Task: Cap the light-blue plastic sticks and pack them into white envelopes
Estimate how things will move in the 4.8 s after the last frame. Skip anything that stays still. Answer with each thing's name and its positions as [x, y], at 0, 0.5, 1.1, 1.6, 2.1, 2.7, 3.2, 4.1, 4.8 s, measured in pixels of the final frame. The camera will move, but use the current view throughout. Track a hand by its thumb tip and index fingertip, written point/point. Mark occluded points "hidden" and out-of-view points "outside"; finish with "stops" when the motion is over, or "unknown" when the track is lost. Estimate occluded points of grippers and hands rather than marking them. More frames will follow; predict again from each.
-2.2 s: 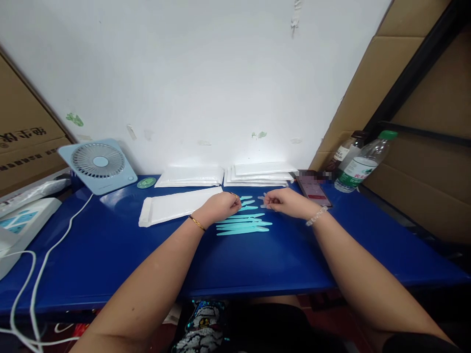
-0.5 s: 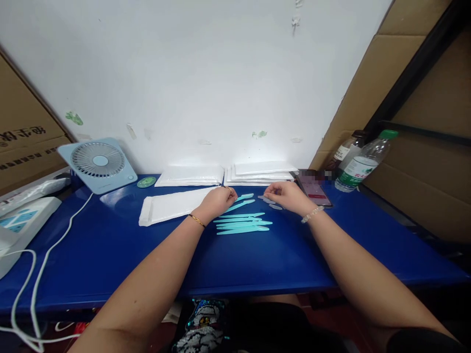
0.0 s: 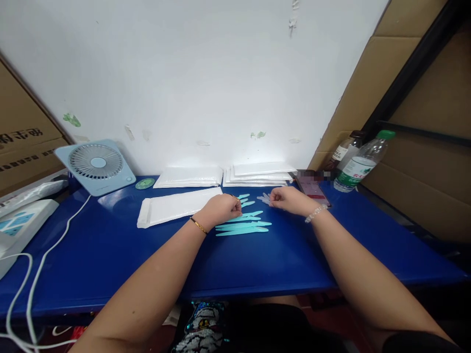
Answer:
light-blue plastic stick: [242, 215] [242, 212] [245, 198] [246, 198] hidden hidden hidden hidden hidden
light-blue plastic stick: [238, 220] [238, 220] [238, 220] [238, 220] [238, 220] [244, 200] [246, 197] [245, 198] [239, 197]
left hand: [240, 214]/[239, 215] [238, 212]/[239, 213] [241, 201]/[242, 203] [242, 201]/[243, 202] [244, 217]/[241, 213] [245, 202]/[243, 204] [246, 200]/[243, 202] [247, 200]/[244, 202] [239, 198]/[237, 200]
right hand: [272, 205]/[273, 206] [267, 192]/[266, 189] [272, 183]/[270, 183] [265, 187]/[264, 188] [282, 204]/[283, 206] [271, 184]/[272, 179] [264, 187]/[264, 183] [262, 187]/[266, 192] [268, 187]/[272, 191]

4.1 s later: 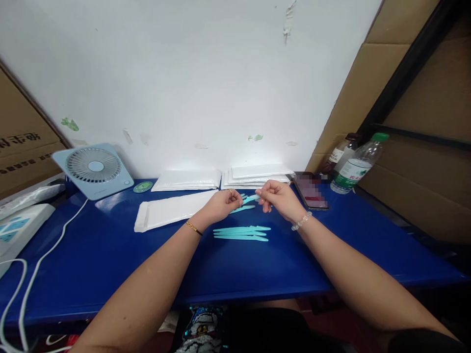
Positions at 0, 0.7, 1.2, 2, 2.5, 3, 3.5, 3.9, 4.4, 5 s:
light-blue plastic stick: [240, 228] [240, 228] [242, 225] [244, 199] [244, 199] [235, 201] hidden hidden hidden hidden
light-blue plastic stick: hidden hidden hidden [237, 225] [237, 225] [237, 225] [238, 217] [239, 206] [240, 207] hidden
left hand: [245, 203]/[241, 205] [236, 201]/[234, 203] [243, 226]/[243, 228] [246, 204]/[240, 205] [245, 204]/[240, 204] [235, 202]/[233, 201] [241, 218]/[239, 219] [240, 208]/[236, 209] [241, 208]/[239, 209] [241, 230]/[242, 232]
right hand: [258, 190]/[263, 195] [266, 189]/[269, 194] [275, 199]/[274, 200] [272, 180]/[270, 178] [268, 183]/[269, 184] [264, 195]/[265, 196] [265, 201]/[267, 203] [262, 204]/[263, 205] [255, 205]/[255, 206] [262, 201]/[262, 204]

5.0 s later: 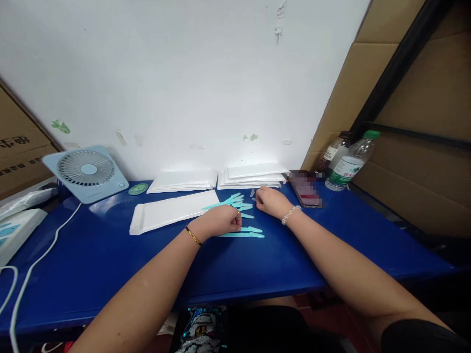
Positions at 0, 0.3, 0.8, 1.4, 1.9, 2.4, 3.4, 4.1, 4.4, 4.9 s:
light-blue plastic stick: [238, 229] [233, 206] [234, 203] [235, 203] [235, 202] hidden hidden hidden hidden hidden
light-blue plastic stick: [239, 235] [239, 235] [239, 235] [239, 235] [239, 235] [239, 235] [239, 199] [237, 200] hidden hidden
bunch of light-blue sticks: hidden hidden hidden hidden hidden [239, 209] [239, 209] [239, 209] [237, 206] [243, 194]
left hand: [238, 230]/[238, 232] [232, 208]/[232, 211] [233, 204]/[231, 206] [232, 204]/[231, 206] [233, 204]/[232, 206] [237, 211]/[236, 205] [241, 204]/[237, 206] [240, 204]/[237, 202] [236, 216]/[231, 204] [237, 205]/[235, 197]
right hand: [258, 201]/[258, 203] [258, 196]/[258, 198] [257, 196]/[258, 197] [255, 197]/[256, 199] [254, 197]/[255, 198] [258, 195]/[250, 193] [261, 180]/[263, 180] [252, 190]/[254, 191] [251, 202]/[253, 204] [267, 190]/[256, 172]

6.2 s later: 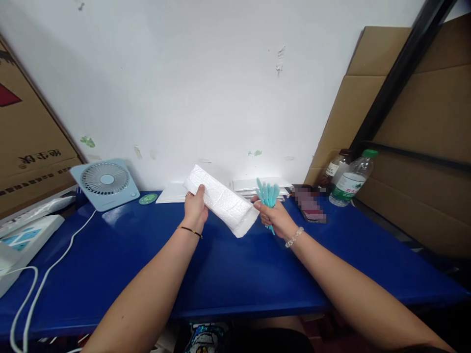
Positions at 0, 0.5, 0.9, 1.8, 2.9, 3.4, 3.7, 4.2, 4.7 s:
white padded envelope: [222, 201] [232, 218] [233, 205] [217, 206] [258, 180] stops
white padded envelope: [177, 191] [177, 191] [177, 191] [177, 191] [177, 191] [185, 192] [196, 200] [214, 200] [182, 178]
bunch of light-blue sticks: [269, 201] [269, 203] [312, 173] hidden hidden hidden hidden hidden hidden
left hand: [204, 186]/[201, 185] [229, 246]/[245, 200] [237, 217]/[241, 195] [227, 209]/[238, 189] [184, 192]/[183, 195] [185, 194]/[184, 197] [179, 188]/[185, 186] [193, 177]/[184, 168] [157, 138]/[157, 132]
right hand: [253, 204]/[254, 203] [258, 213]/[263, 213] [294, 166]/[291, 173] [239, 191]/[236, 179] [278, 173]/[286, 176] [216, 196]/[213, 196] [232, 212]/[225, 209] [243, 242]/[240, 203] [240, 235]/[234, 216]

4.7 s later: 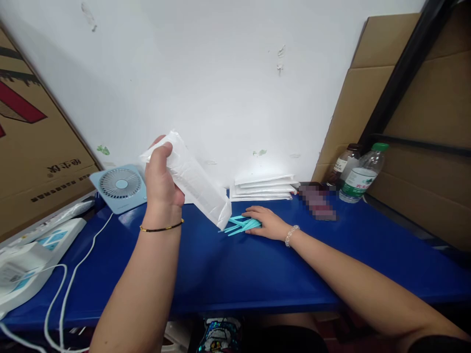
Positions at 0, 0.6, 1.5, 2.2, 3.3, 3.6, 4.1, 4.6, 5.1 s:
white padded envelope: [191, 179] [179, 213] [178, 224] stops
bunch of light-blue sticks: [241, 225] [252, 228] stops
left hand: [167, 144]/[167, 138] [215, 201]/[209, 186] [236, 212]/[230, 208] [243, 214]/[239, 218] [247, 216]/[240, 222] [237, 213]/[236, 211] [248, 220]/[243, 223] [246, 219]/[243, 216] [244, 213]/[240, 216]
right hand: [248, 233]/[241, 215] [258, 218]/[251, 209] [268, 209]/[269, 209] [262, 215]/[264, 216] [270, 214]/[274, 214] [270, 212]/[272, 212] [261, 219]/[264, 219] [260, 222]/[261, 221] [265, 212]/[268, 212]

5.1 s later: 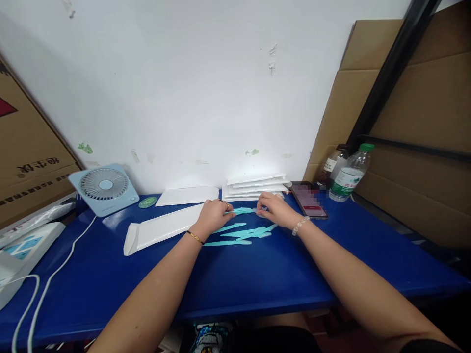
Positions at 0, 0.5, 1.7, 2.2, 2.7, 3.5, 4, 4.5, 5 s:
light-blue plastic stick: [226, 243] [226, 243] [226, 243] [226, 243] [226, 243] [228, 223] [236, 217] [241, 225] [240, 240]
left hand: [236, 214]/[232, 217] [242, 221]/[239, 223] [236, 216]/[231, 220] [246, 232]/[243, 228] [237, 219]/[234, 217] [237, 219]/[234, 224] [242, 219]/[240, 222] [246, 227]/[244, 230] [229, 227]/[227, 228]
right hand: [257, 212]/[260, 213] [271, 231]/[272, 228] [262, 212]/[264, 213] [262, 238]/[264, 234] [264, 208]/[266, 208] [262, 209]/[262, 211] [264, 214]/[262, 213] [259, 224]/[256, 224] [263, 218]/[263, 219]

